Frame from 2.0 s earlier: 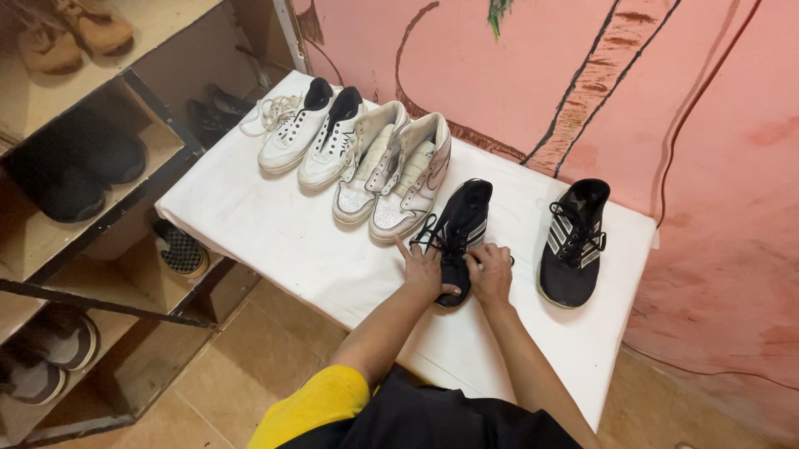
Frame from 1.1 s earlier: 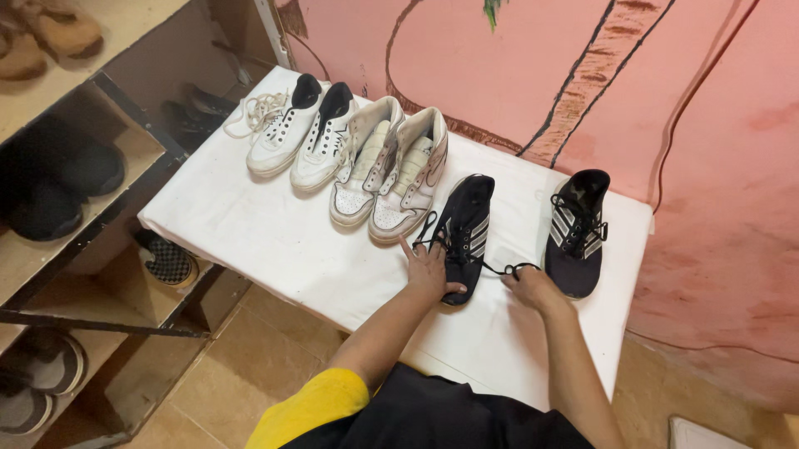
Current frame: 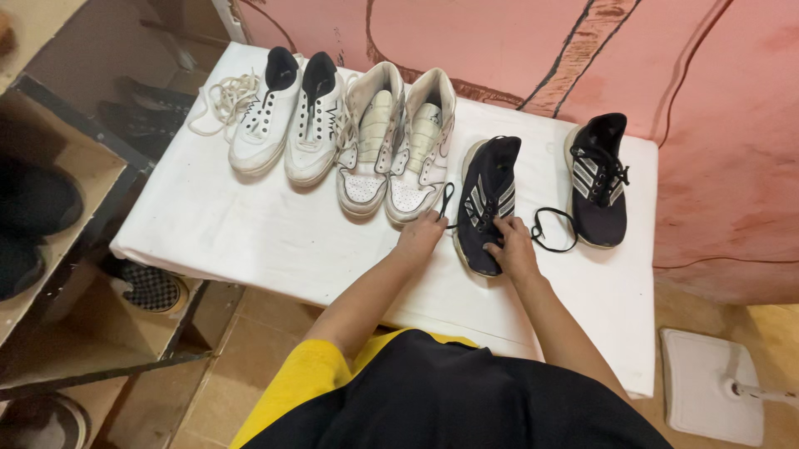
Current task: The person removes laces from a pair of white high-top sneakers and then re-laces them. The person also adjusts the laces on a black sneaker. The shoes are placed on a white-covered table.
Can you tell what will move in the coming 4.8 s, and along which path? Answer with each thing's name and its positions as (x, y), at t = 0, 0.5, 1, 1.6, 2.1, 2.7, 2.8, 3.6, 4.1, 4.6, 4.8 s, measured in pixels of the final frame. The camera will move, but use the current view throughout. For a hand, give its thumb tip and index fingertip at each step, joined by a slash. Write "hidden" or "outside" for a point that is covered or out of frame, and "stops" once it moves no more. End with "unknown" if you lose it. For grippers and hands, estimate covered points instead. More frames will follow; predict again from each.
black shoelace: (482, 222) (482, 223) (484, 223) (485, 224) (502, 223) (497, 224) stops
left hand: (428, 238)/(440, 225) (444, 211)/(443, 205) (450, 200)/(453, 193) (433, 252)/(450, 241) (494, 210)/(495, 205) (484, 220)/(483, 216) (480, 216)/(481, 214) (492, 222)/(490, 219) (496, 226)/(496, 212) (488, 229)/(493, 209) (484, 225)/(492, 209)
right hand: (486, 250)/(494, 220) (486, 253)/(498, 221) (487, 254)/(500, 222) (486, 254)/(499, 221) (486, 253)/(499, 220) (491, 235)/(504, 227) (492, 235)/(505, 230) (505, 230)/(507, 224) stops

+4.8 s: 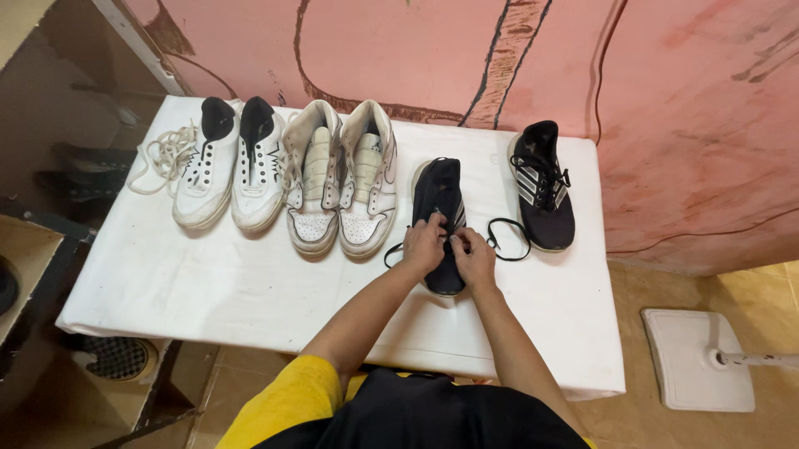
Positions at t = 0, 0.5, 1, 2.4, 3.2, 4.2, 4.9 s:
black shoelace: (448, 236) (445, 237) (470, 232) (485, 223) (490, 229) (487, 237) (468, 241)
left hand: (438, 237)/(443, 220) (448, 264)/(425, 231) (457, 265)/(424, 221) (459, 265)/(430, 233) (463, 264)/(430, 228) (460, 261)/(454, 242) (423, 238)/(418, 238)
right hand: (454, 238)/(457, 233) (456, 234)/(456, 233) (505, 222)/(502, 226) (471, 235)/(470, 227) (499, 238)/(500, 235) (495, 266)/(493, 256) (488, 270)/(490, 259)

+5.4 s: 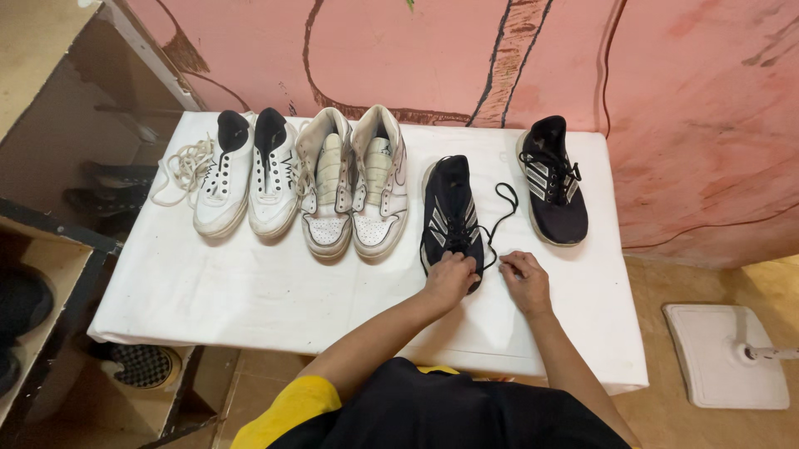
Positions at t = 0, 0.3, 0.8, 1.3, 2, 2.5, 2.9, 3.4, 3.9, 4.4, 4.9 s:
black shoelace: (481, 236) (479, 229) (490, 227) (511, 235) (501, 222) (493, 223) (494, 226) (495, 224) (479, 224) (460, 231) (461, 229)
left hand: (478, 278)/(472, 269) (463, 271)/(457, 270) (485, 276)/(483, 266) (486, 268)/(485, 267) (444, 219)/(447, 230) (438, 222)/(443, 227) (439, 225)/(444, 230) (451, 240)/(448, 230) (439, 234)/(442, 228) (405, 194)/(401, 180) (446, 243)/(444, 232)
right hand: (502, 266)/(502, 257) (507, 261)/(505, 254) (502, 243)/(494, 237) (525, 193)/(522, 185) (477, 233)/(476, 229) (471, 230)/(472, 226) (471, 234)/(471, 230) (463, 236)/(462, 230) (450, 269)/(457, 240) stops

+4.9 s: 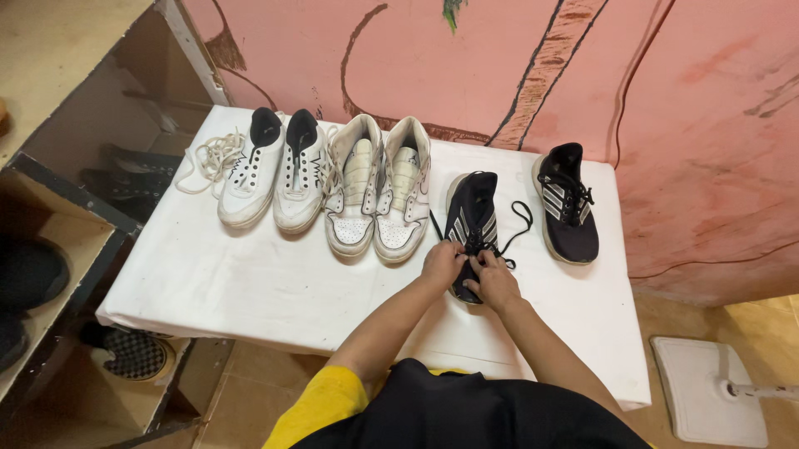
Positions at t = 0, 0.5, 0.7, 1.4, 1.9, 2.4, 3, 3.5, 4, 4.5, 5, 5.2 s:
black sneaker with white stripes: (471, 232) (472, 235) (471, 232) (470, 229) (470, 235) (478, 216) (486, 212) (484, 218) (484, 223) (482, 234) (488, 254) (488, 256)
black shoelace: (478, 244) (475, 244) (474, 244) (472, 239) (474, 246) (477, 228) (482, 225) (480, 230) (481, 234) (479, 242) (485, 263) (483, 264)
left hand: (463, 256)/(461, 246) (457, 235)/(459, 217) (463, 256)/(464, 243) (463, 262)/(458, 239) (469, 279)/(457, 238) (479, 238)/(467, 221) (474, 222)/(471, 215) (467, 227)/(462, 222) (468, 241)/(465, 218) (485, 281)/(465, 243) (493, 314)/(467, 260) (492, 315)/(465, 261)
right hand: (466, 286)/(470, 258) (465, 286)/(470, 259) (465, 287)/(470, 259) (466, 285)/(469, 260) (486, 271)/(494, 262) (498, 244)/(498, 245) (500, 242)/(499, 244) (499, 246)/(501, 253) (498, 248)/(499, 252) (498, 253)/(500, 254) (500, 285)/(501, 294) (516, 274)/(514, 286)

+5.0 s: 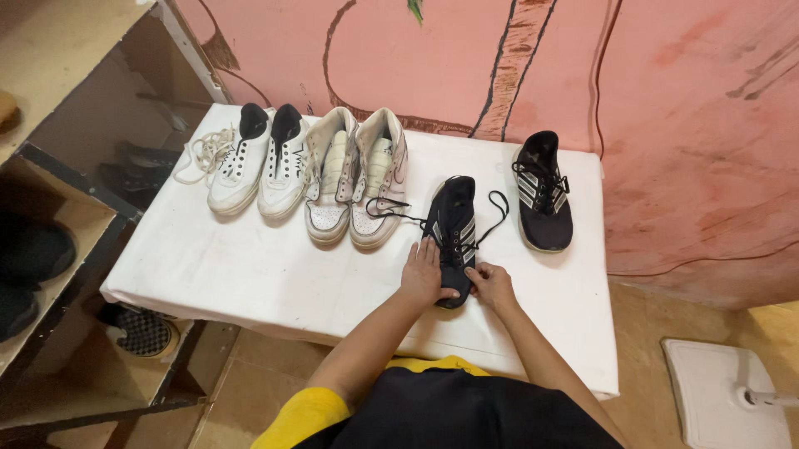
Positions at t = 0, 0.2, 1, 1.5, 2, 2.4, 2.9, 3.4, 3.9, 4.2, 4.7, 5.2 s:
black shoelace: (454, 247) (454, 248) (463, 248) (466, 251) (468, 257) (462, 251) (444, 239) (446, 237) (442, 238) stops
left hand: (457, 298)/(434, 244) (455, 298)/(433, 244) (454, 295)/(432, 246) (455, 295)/(431, 247) (457, 296)/(432, 244) (459, 296)/(433, 243) (446, 246)/(435, 243) (432, 231)/(422, 247) (430, 231)/(423, 253) (433, 230)/(426, 249) (434, 245)/(422, 233) (436, 243)/(433, 240)
right hand: (468, 269)/(469, 279) (486, 259)/(485, 271) (491, 273)/(481, 261) (484, 261)/(474, 246) (496, 259)/(487, 244) (490, 238)/(492, 229) (462, 240)/(458, 237) (459, 235)/(458, 234) (450, 240)/(449, 236) (449, 240)/(448, 237) (449, 240)/(453, 237) (449, 242)/(454, 233)

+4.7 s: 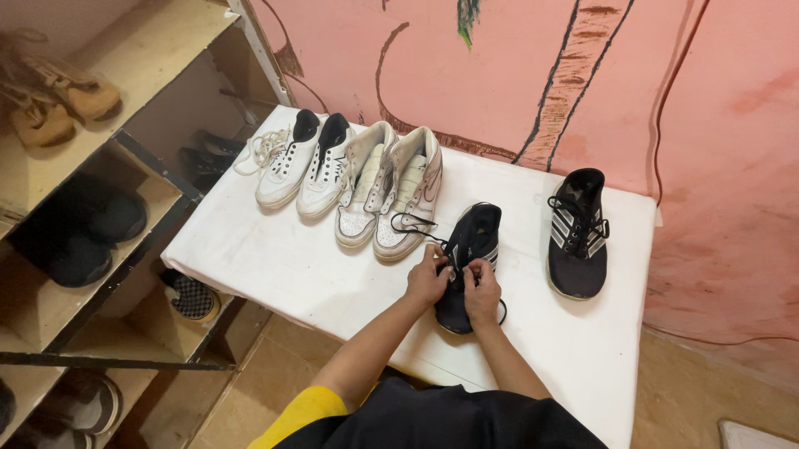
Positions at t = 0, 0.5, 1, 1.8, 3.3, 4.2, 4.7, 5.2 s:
black shoelace: (458, 266) (458, 266) (457, 266) (456, 271) (455, 268) (453, 272) (447, 271) (430, 259)
left hand: (451, 271)/(442, 256) (453, 269)/(452, 265) (448, 269)/(451, 265) (443, 273)/(449, 272) (449, 266)/(450, 263) (438, 274)/(438, 271) (431, 282)/(429, 282) (447, 282)/(447, 276)
right hand: (466, 269)/(471, 266) (465, 271)/(471, 262) (466, 282)/(471, 264) (446, 289)/(474, 268) (443, 288)/(464, 271) (454, 288)/(476, 267) (441, 291)/(471, 261) (447, 294)/(471, 262)

